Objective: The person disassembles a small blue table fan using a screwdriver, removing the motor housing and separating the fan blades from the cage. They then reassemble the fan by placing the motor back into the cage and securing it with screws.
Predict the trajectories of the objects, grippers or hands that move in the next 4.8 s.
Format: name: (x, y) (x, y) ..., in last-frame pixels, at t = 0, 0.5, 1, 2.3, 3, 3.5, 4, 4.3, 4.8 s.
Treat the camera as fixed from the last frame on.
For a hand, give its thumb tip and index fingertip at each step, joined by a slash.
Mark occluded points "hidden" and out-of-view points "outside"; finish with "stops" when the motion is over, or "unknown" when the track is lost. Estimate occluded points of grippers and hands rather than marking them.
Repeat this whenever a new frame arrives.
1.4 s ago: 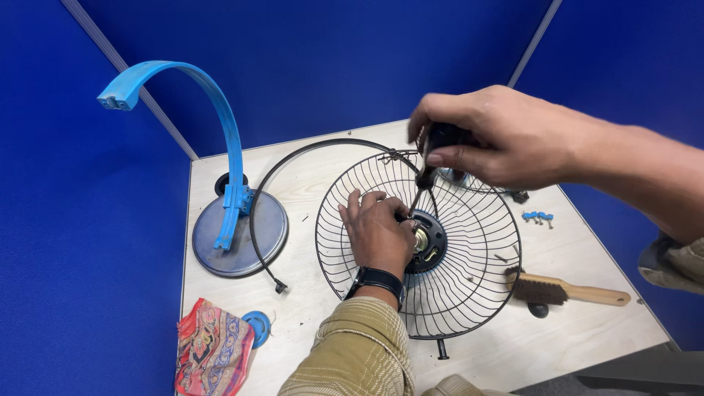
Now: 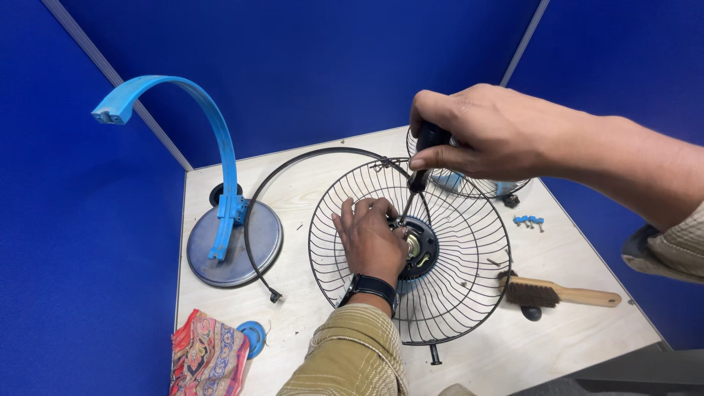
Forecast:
right hand: (410, 173)/(412, 129) (407, 170)/(410, 130) (413, 168)/(415, 129) (414, 174)/(410, 134) (419, 167)/(431, 138) (416, 175)/(420, 142) (418, 176)/(422, 139) stops

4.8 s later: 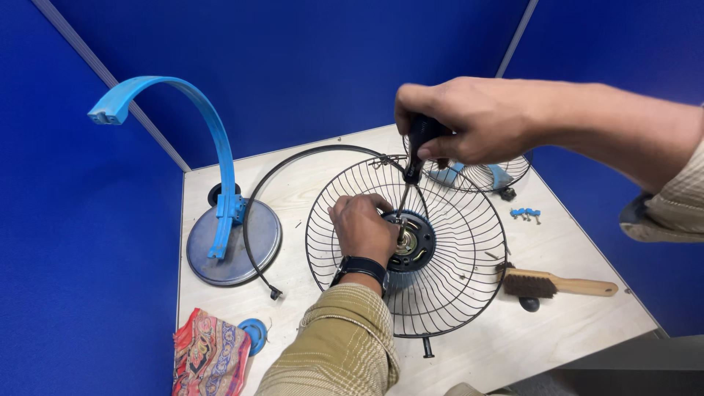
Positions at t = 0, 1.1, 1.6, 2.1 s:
left hand: (390, 228)/(389, 212) (376, 228)/(387, 207) (372, 225)/(375, 200) (340, 224)/(313, 180)
right hand: (407, 158)/(411, 126) (406, 151)/(397, 119) (418, 156)/(425, 124) (410, 150)/(435, 123)

